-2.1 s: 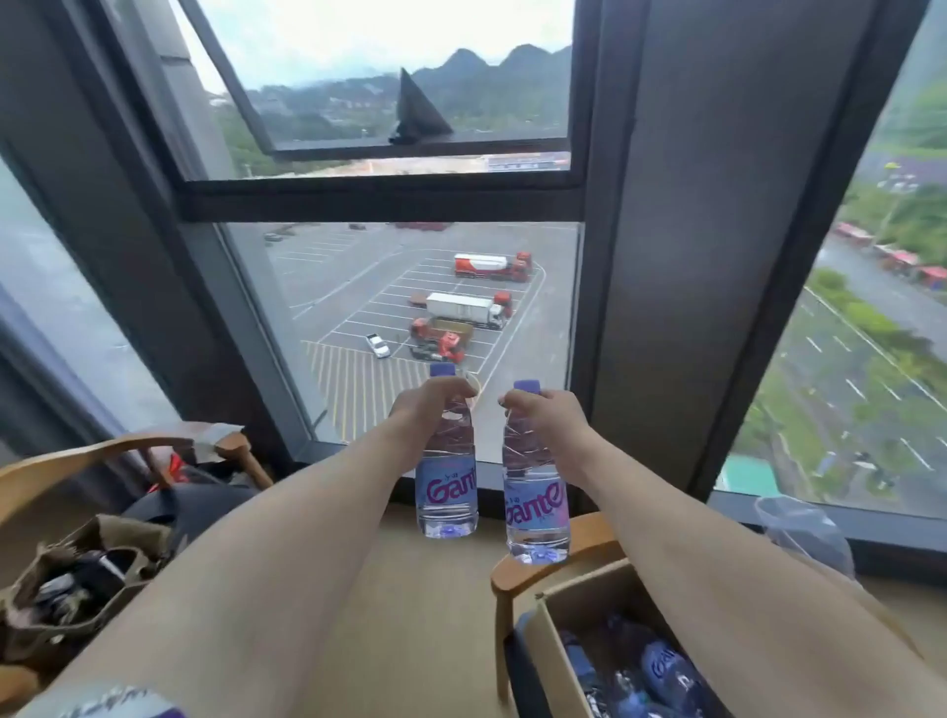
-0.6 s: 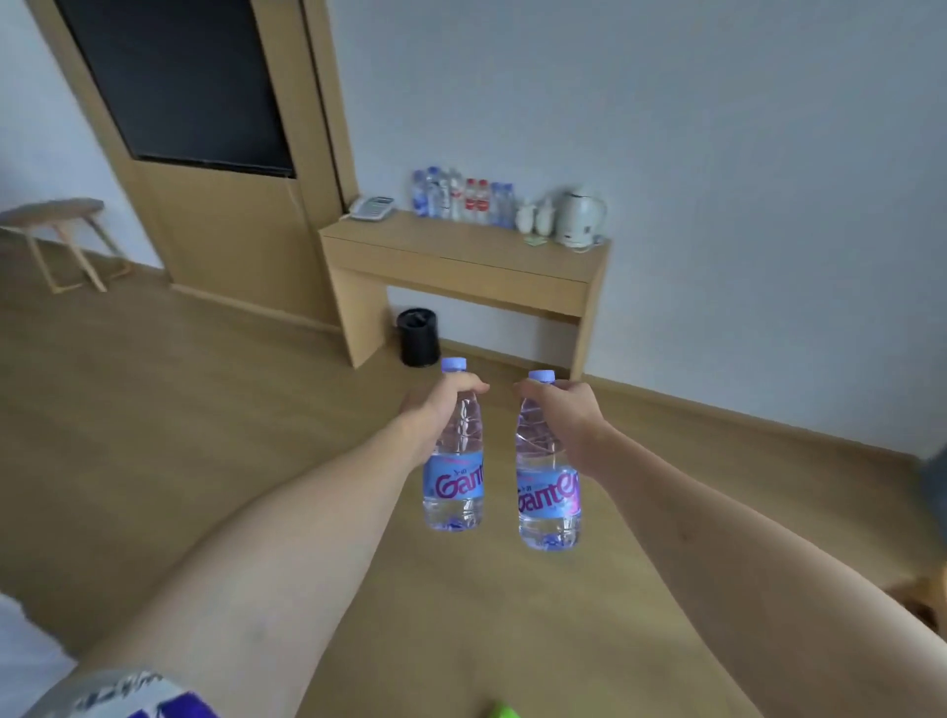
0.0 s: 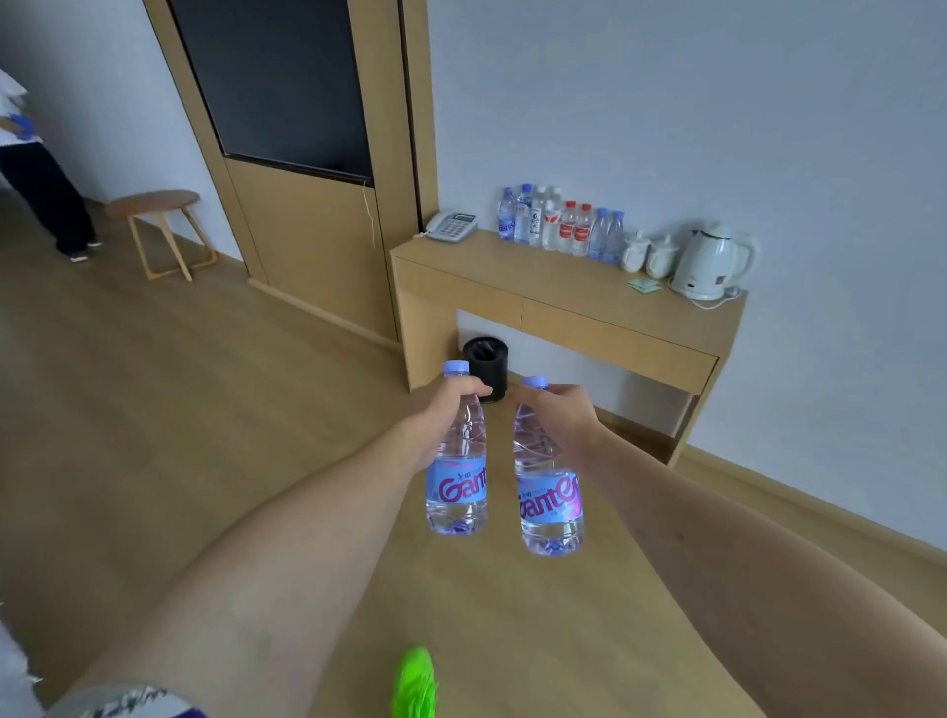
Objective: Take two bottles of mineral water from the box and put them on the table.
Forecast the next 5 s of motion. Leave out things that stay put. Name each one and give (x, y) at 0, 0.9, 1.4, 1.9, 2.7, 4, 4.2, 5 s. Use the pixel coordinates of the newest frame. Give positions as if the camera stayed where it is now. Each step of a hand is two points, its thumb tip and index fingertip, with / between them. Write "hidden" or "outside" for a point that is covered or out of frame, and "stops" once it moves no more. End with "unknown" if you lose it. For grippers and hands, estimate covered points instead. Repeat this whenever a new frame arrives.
Ganten water bottle with purple cap: (457, 456) (395, 286) (415, 233) (442, 217) (481, 213) (494, 207) stops
Ganten water bottle with purple cap: (546, 474) (444, 296) (452, 241) (463, 223) (490, 215) (482, 208) (479, 208) (474, 200)
left hand: (494, 392)/(481, 408) (413, 245)/(409, 258) (429, 201)/(425, 214) (454, 191)/(453, 199) (493, 196)/(490, 199) (494, 199)/(492, 197) (490, 195)/(489, 195) (484, 178)/(488, 175)
right hand: (507, 397)/(519, 414) (426, 258)/(433, 266) (439, 213)/(445, 218) (457, 201)/(462, 205) (485, 198)/(493, 209) (481, 200)/(483, 199) (477, 200)/(483, 197) (481, 191)/(492, 189)

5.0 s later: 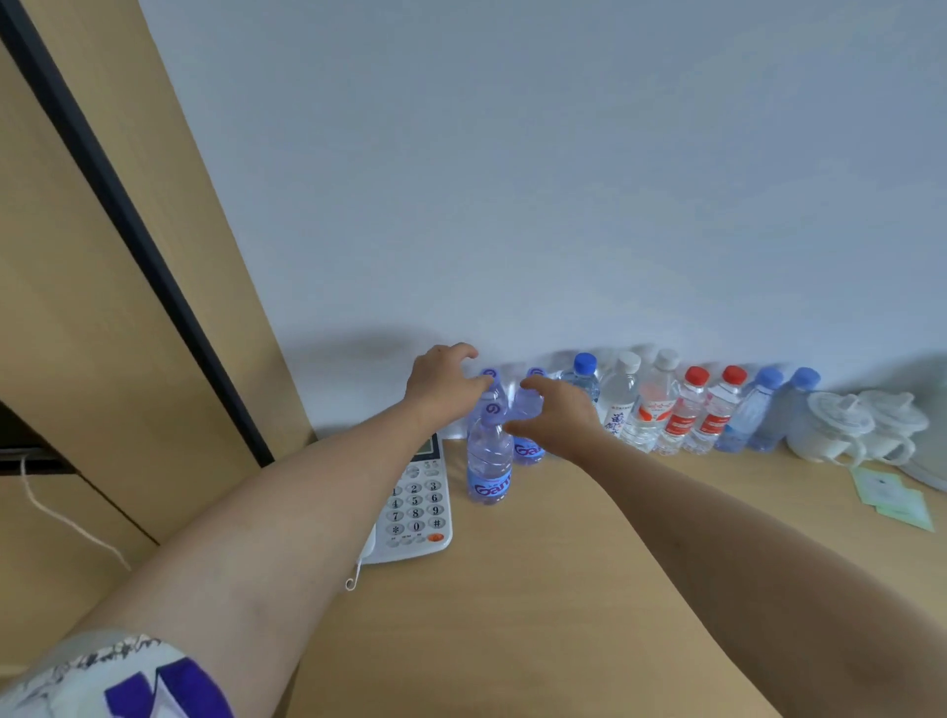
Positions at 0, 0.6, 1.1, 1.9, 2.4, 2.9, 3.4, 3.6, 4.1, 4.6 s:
left hand: (486, 376)/(473, 354) (740, 537)/(730, 468) outside unknown
right hand: (508, 426)/(521, 401) (747, 592)/(804, 531) outside unknown

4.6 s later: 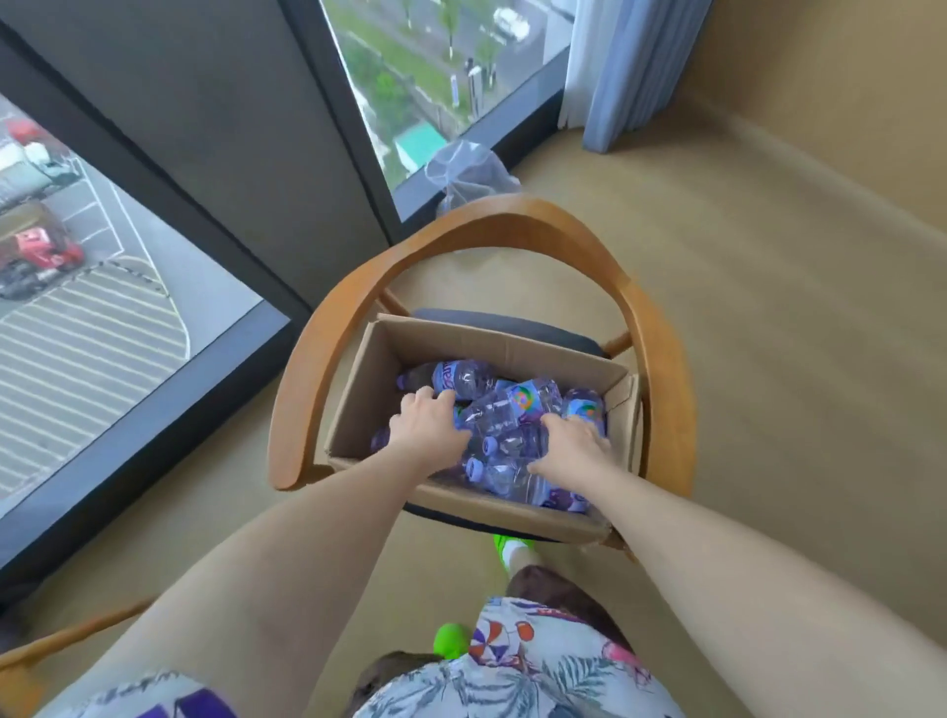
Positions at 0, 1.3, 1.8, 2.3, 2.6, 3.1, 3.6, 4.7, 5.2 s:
Ganten water bottle with purple cap: (511, 406) (517, 407) (497, 396) (455, 379) (352, 403) outside outside hidden hidden
Ganten water bottle with colorful label: (583, 415) (579, 417) (534, 425) (520, 365) (452, 349) (98, 423) outside hidden hidden
left hand: (467, 432)/(450, 401) (494, 434)/(483, 399) (503, 419)/(484, 385) (460, 364)/(440, 370) (335, 347)/(325, 358) outside outside unknown
right hand: (526, 464)/(544, 425) (575, 462)/(558, 448) (545, 442)/(543, 400) (493, 383)/(530, 352) (394, 326)/(438, 310) outside outside unknown

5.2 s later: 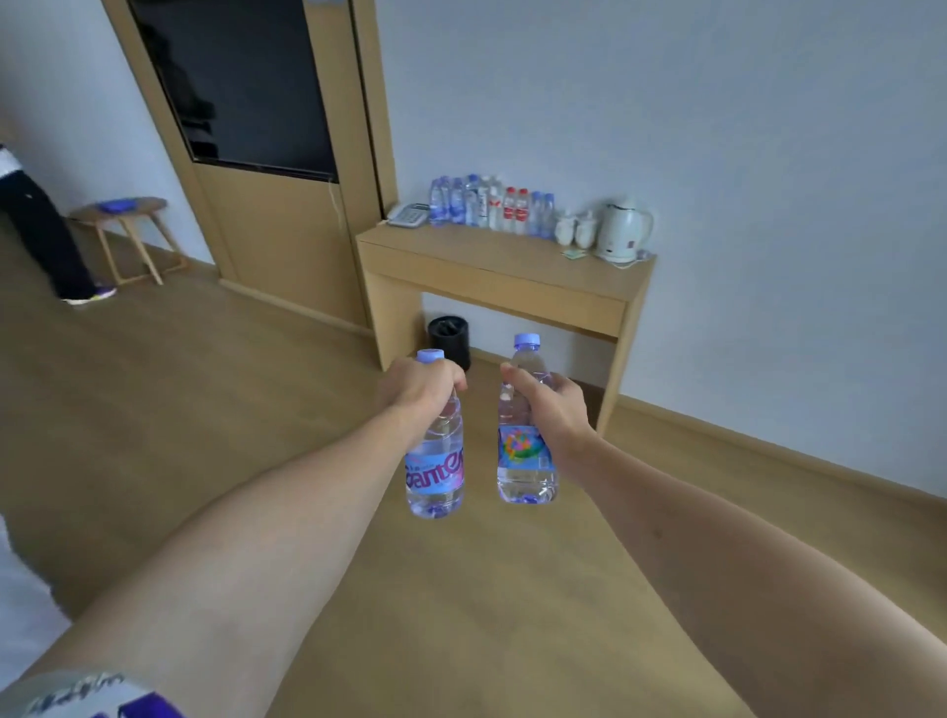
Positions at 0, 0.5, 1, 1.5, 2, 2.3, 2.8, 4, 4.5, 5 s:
Ganten water bottle with purple cap: (434, 443) (405, 322) (386, 239) (410, 223) (433, 199) (438, 198) (446, 193) stops
Ganten water bottle with colorful label: (525, 426) (463, 313) (431, 244) (447, 226) (461, 203) (458, 204) (459, 201) stops
left hand: (463, 380)/(450, 388) (423, 284)/(416, 295) (404, 215)/(400, 225) (425, 205)/(420, 212) (444, 186)/(440, 190) (451, 187)/(450, 192) (464, 188)/(454, 194) (452, 193)/(452, 189) stops
right hand: (498, 372)/(514, 384) (441, 278)/(454, 295) (418, 217)/(431, 232) (436, 206)/(447, 217) (451, 187)/(460, 197) (451, 193)/(460, 197) (459, 196)/(464, 200) (461, 192)/(467, 189) stops

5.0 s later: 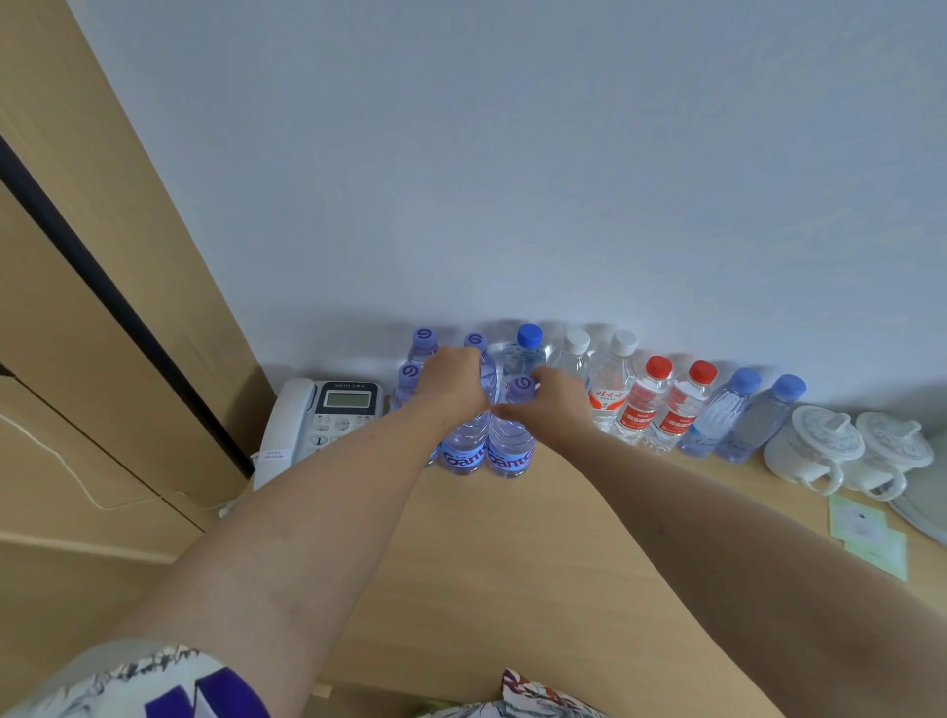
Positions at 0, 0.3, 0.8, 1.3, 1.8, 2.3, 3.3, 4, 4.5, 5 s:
Ganten water bottle with purple cap: (465, 431) (463, 432) (458, 442) (486, 422) hidden hidden hidden hidden hidden hidden
left hand: (481, 399)/(472, 376) (478, 400)/(472, 375) (468, 390)/(473, 377) (724, 459)/(720, 414) outside unknown
right hand: (497, 408)/(528, 403) (504, 413)/(527, 404) (516, 436)/(546, 398) (706, 517)/(745, 455) outside unknown

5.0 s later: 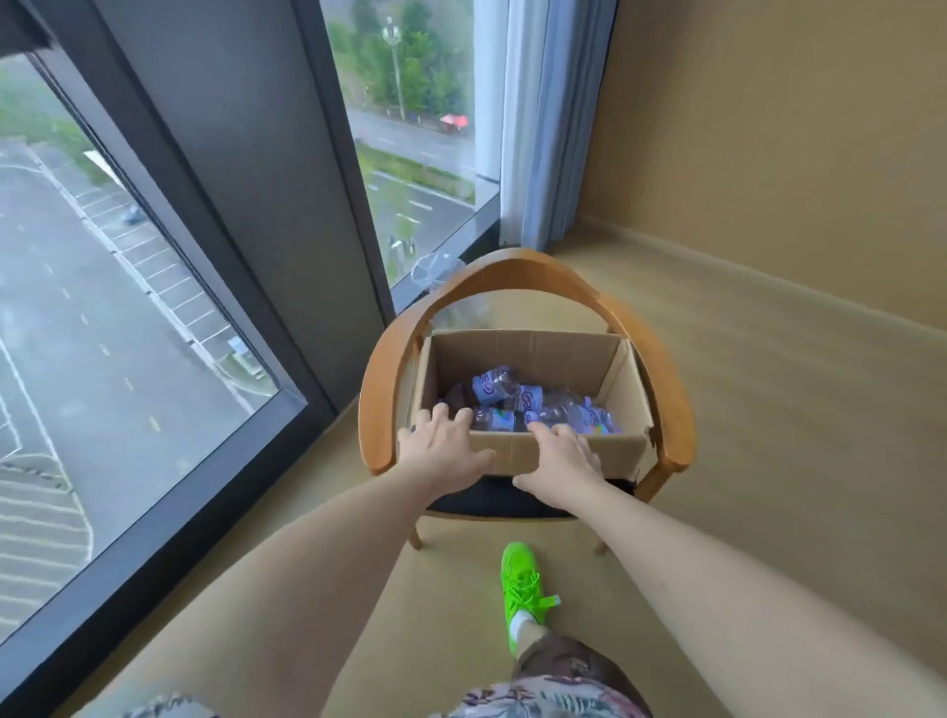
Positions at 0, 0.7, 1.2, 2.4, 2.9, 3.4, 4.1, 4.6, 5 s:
Ganten water bottle with purple cap: (485, 388) (485, 388) (489, 386) (498, 368) (358, 386) outside hidden hidden hidden
Ganten water bottle with purple cap: (542, 400) (542, 400) (542, 400) (549, 374) (403, 348) outside hidden hidden hidden
left hand: (492, 449)/(466, 414) (511, 403)/(489, 394) (483, 374)/(483, 388) (518, 352)/(492, 353) (371, 346)/(344, 348) outside unknown
right hand: (513, 477)/(531, 424) (547, 435)/(555, 413) (550, 429)/(540, 414) (525, 348)/(543, 351) (354, 302)/(391, 303) outside unknown

